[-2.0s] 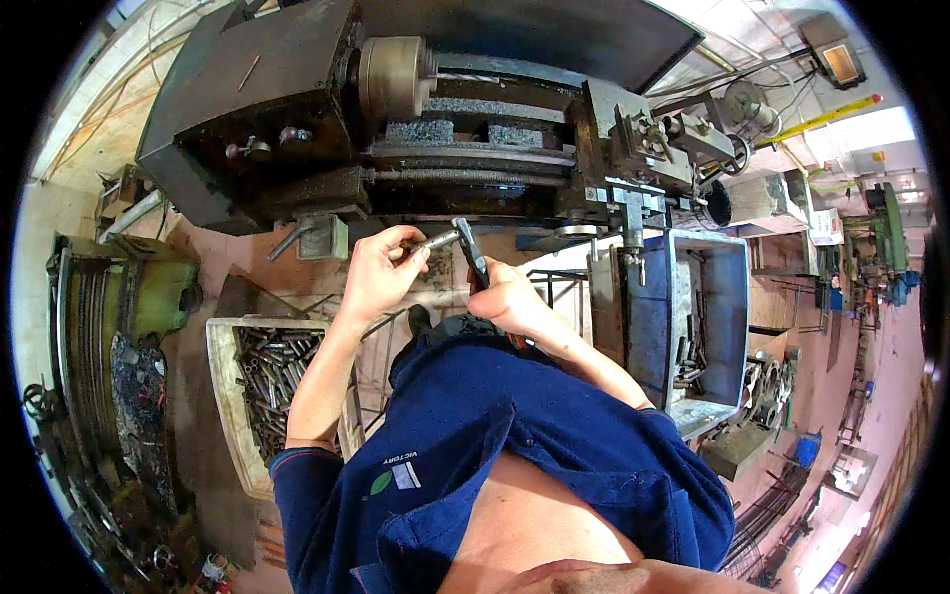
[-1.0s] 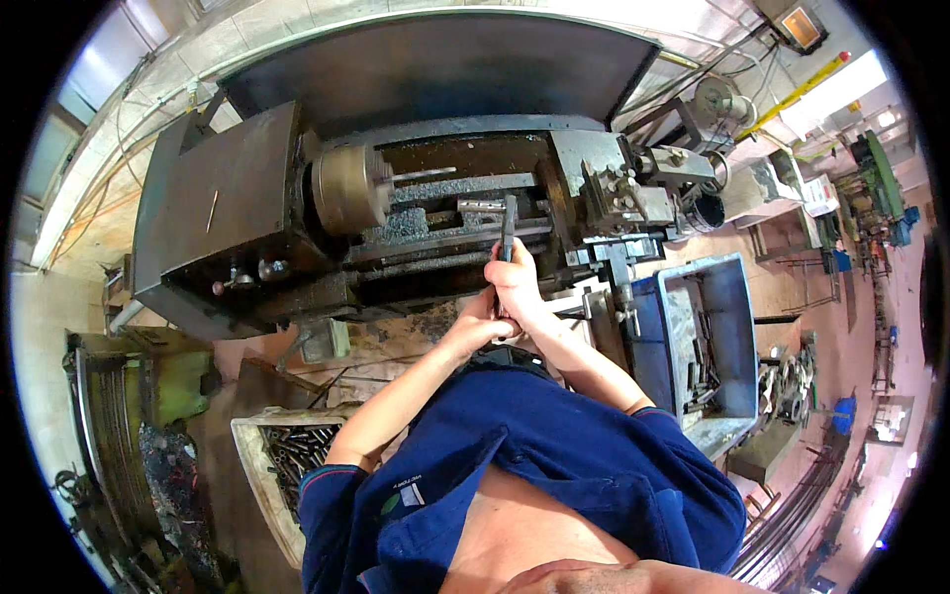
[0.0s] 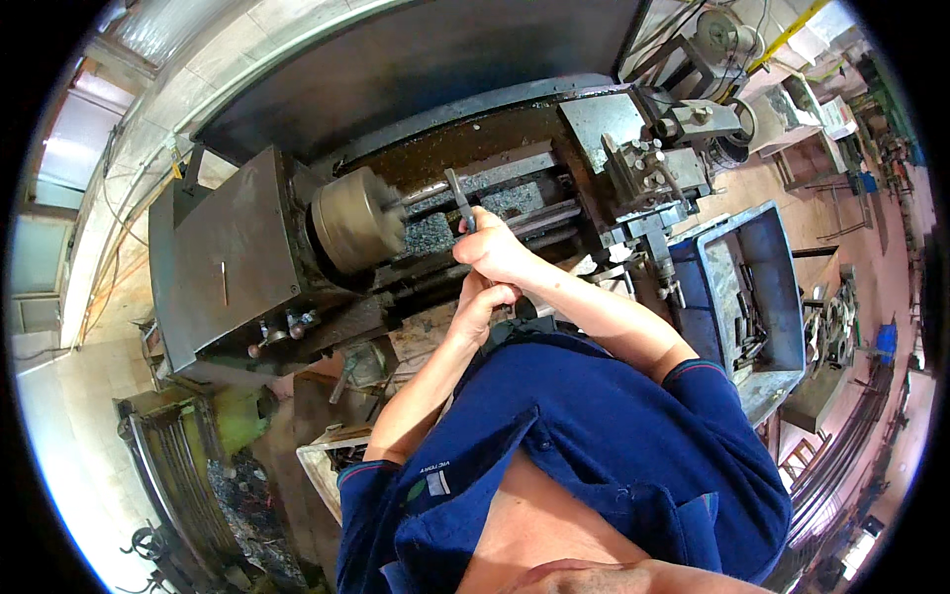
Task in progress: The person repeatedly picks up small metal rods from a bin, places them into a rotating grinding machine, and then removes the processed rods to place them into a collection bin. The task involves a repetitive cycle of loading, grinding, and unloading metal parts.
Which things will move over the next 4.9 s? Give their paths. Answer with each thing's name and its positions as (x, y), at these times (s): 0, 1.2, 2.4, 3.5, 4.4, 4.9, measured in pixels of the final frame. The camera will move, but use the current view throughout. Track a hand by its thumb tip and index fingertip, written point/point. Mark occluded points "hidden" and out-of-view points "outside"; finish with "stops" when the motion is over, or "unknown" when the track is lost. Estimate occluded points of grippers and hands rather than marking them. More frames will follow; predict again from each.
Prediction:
red-handled pliers: (468, 214) (484, 210) (475, 210) (596, 267) (727, 305) (601, 347)
short metal tube: (432, 193) (448, 185) (433, 187) (603, 227) hidden hidden
left hand: (512, 290)/(510, 261) (525, 288)/(516, 252) (523, 284)/(517, 263) (579, 344)/(567, 286) (485, 402)/(467, 385) (371, 445)/(370, 442)
right hand: (467, 244)/(471, 234) (474, 242)/(477, 232) (470, 235)/(473, 230) (573, 302)/(576, 270) (740, 312)/(726, 291) (617, 340)/(591, 332)

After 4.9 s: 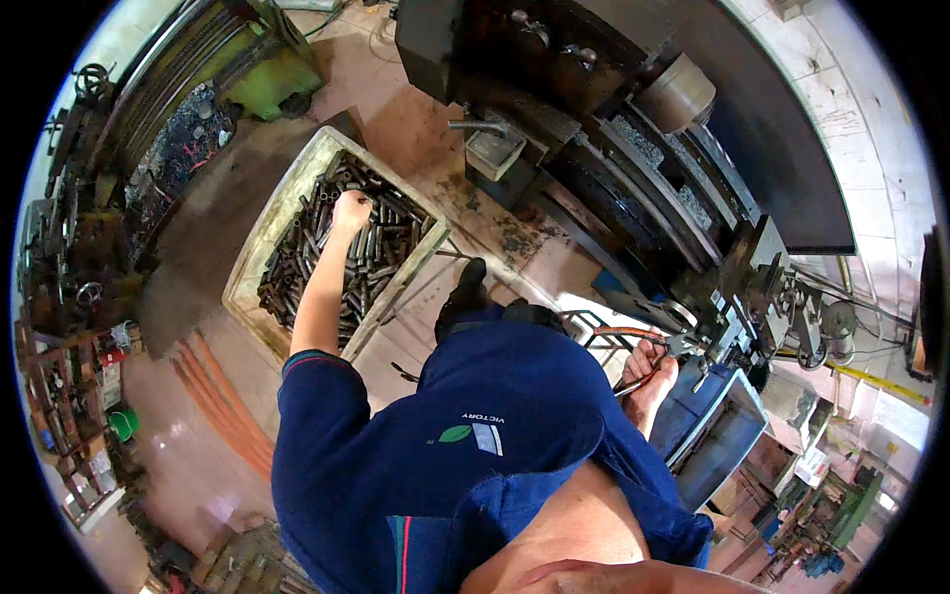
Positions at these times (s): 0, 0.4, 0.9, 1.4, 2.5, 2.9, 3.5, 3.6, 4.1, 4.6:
red-handled pliers: (650, 346) (644, 337) (634, 315) (589, 278) (661, 261) (683, 257) (717, 217) (717, 213) (694, 180) (698, 192)
short metal tube: hidden hidden (349, 211) (577, 215) (670, 217) (695, 221) (729, 183) (726, 179) (699, 142) (703, 157)
left hand: (369, 203)/(368, 203) (383, 203)/(381, 199) (361, 204)/(359, 207) (548, 212)/(546, 201) (592, 322)/(611, 280) (629, 319)/(652, 290) (684, 273)/(693, 258) (688, 271)/(694, 255) (670, 247)/(672, 235) (669, 253)/(675, 235)
right hand: (667, 353)/(655, 330) (658, 342)/(643, 323) (643, 327)/(630, 300) (578, 319)/(570, 301) (637, 270)/(649, 264) (660, 256)/(671, 256) (701, 220)/(704, 218) (700, 217)/(703, 216) (685, 191)/(686, 191) (683, 196)/(685, 195)

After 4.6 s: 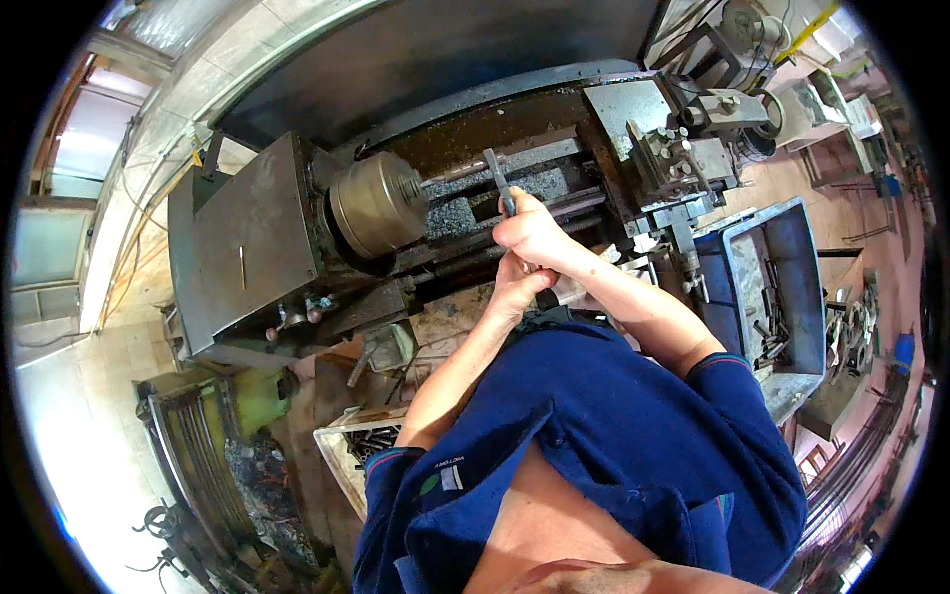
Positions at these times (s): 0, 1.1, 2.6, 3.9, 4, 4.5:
red-handled pliers: (506, 198) (496, 197) (505, 196) (630, 256) (650, 278) (693, 321)
short metal tube: (471, 169) (456, 172) (471, 168) (640, 216) (677, 261) hidden
left hand: (548, 276)/(540, 244) (540, 274)/(535, 247) (550, 273)/(545, 250) (610, 321)/(602, 267) (616, 327)/(609, 267) (678, 372)/(682, 316)
right hand: (498, 230)/(503, 215) (488, 230)/(494, 215) (499, 226)/(506, 215) (610, 293)/(616, 250) (630, 299)/(639, 263) (705, 316)/(698, 303)

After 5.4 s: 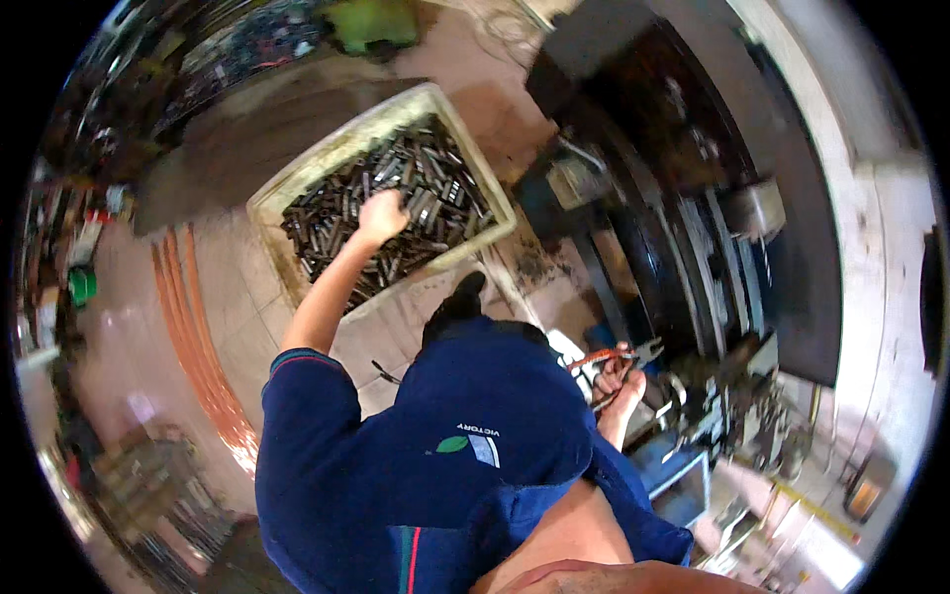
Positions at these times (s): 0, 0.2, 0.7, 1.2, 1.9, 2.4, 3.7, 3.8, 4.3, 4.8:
red-handled pliers: (617, 362) (611, 331) (586, 287) (579, 276) (610, 280) (642, 317) (719, 336) (724, 331) (741, 313) (734, 301)
short metal tube: hidden hidden hidden hidden (583, 211) (649, 272) (739, 312) (744, 307) (758, 288) (749, 276)
left hand: (408, 210)/(403, 204) (415, 218)/(409, 213) (420, 219)/(418, 214) (402, 224)/(410, 230) (549, 199)/(556, 202) (636, 255)/(639, 258) (669, 370)/(684, 354) (678, 364)/(691, 352) (713, 354)/(713, 339) (698, 339)/(701, 324)
right hand: (637, 364)/(624, 346) (631, 331)/(617, 318) (603, 273)/(583, 271) (600, 259)/(567, 259) (600, 323)/(584, 295) (621, 339)/(618, 323) (708, 333)/(713, 333) (711, 326)/(718, 324) (724, 307)/(727, 306) (719, 294)/(724, 294)

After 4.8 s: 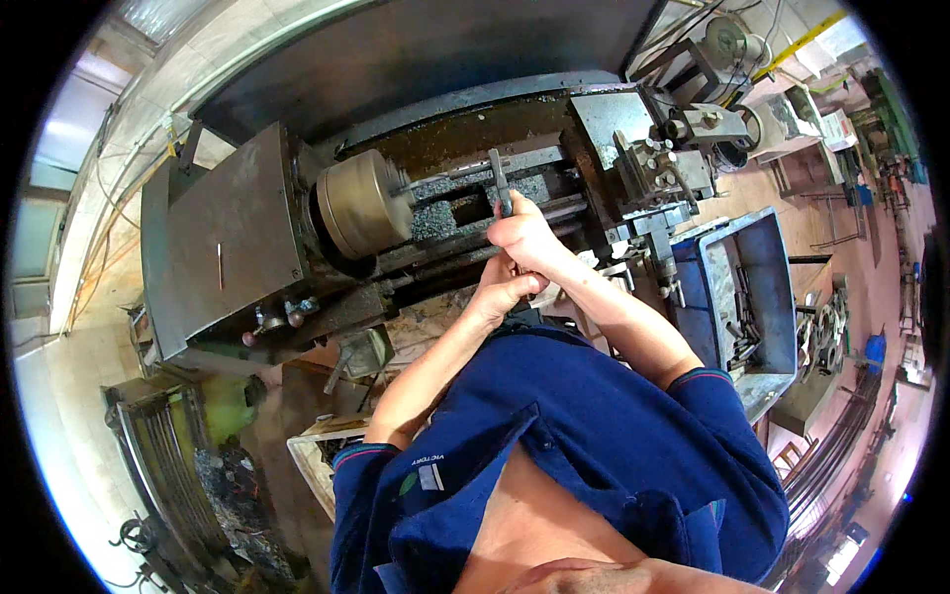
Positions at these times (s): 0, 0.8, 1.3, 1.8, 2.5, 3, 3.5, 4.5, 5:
red-handled pliers: (505, 199) (476, 204) (497, 198) (470, 202) (494, 196) (491, 198) (524, 198) (740, 322) (520, 370)
short metal tube: (473, 168) (439, 177) (464, 169) (440, 173) (462, 165) (458, 170) (500, 161) hidden hidden
left hand: (538, 284)/(529, 248) (526, 282)/(519, 254) (536, 279)/(533, 255) (521, 275)/(514, 257) (528, 278)/(523, 256) (533, 277)/(527, 251) (552, 280)/(546, 259) (563, 372)/(550, 349) (421, 457)/(409, 448)
right hand: (490, 231)/(494, 216) (475, 234)/(481, 221) (483, 229)/(486, 218) (467, 233)/(473, 222) (479, 225)/(483, 218) (482, 227)/(488, 218) (509, 221)/(515, 214) (753, 335)/(739, 306) (516, 357)/(504, 366)

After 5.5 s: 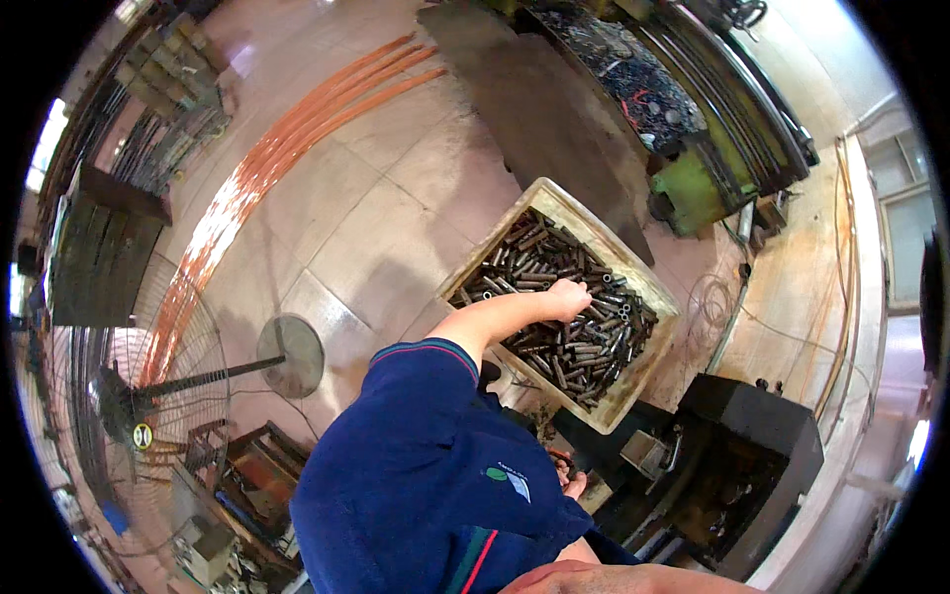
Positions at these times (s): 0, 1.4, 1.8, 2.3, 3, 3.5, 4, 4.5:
red-handled pliers: (560, 463) (579, 494) (595, 516) (567, 546) (553, 564) outside outside outside
short metal tube: hidden (611, 384) (642, 487) (603, 533) (583, 563) outside outside outside
left hand: (571, 313)/(576, 305) (603, 378)/(605, 376) (641, 478)/(637, 478) (620, 522)/(606, 525) (605, 559)/(592, 558) (554, 593)/(568, 589) (570, 586)/(577, 584) outside
right hand: (580, 472)/(569, 458) (591, 496)/(582, 477) (566, 532)/(575, 510) (552, 543)/(561, 528) (541, 556)/(546, 556) (581, 592)/(581, 592) (601, 590)/outside outside

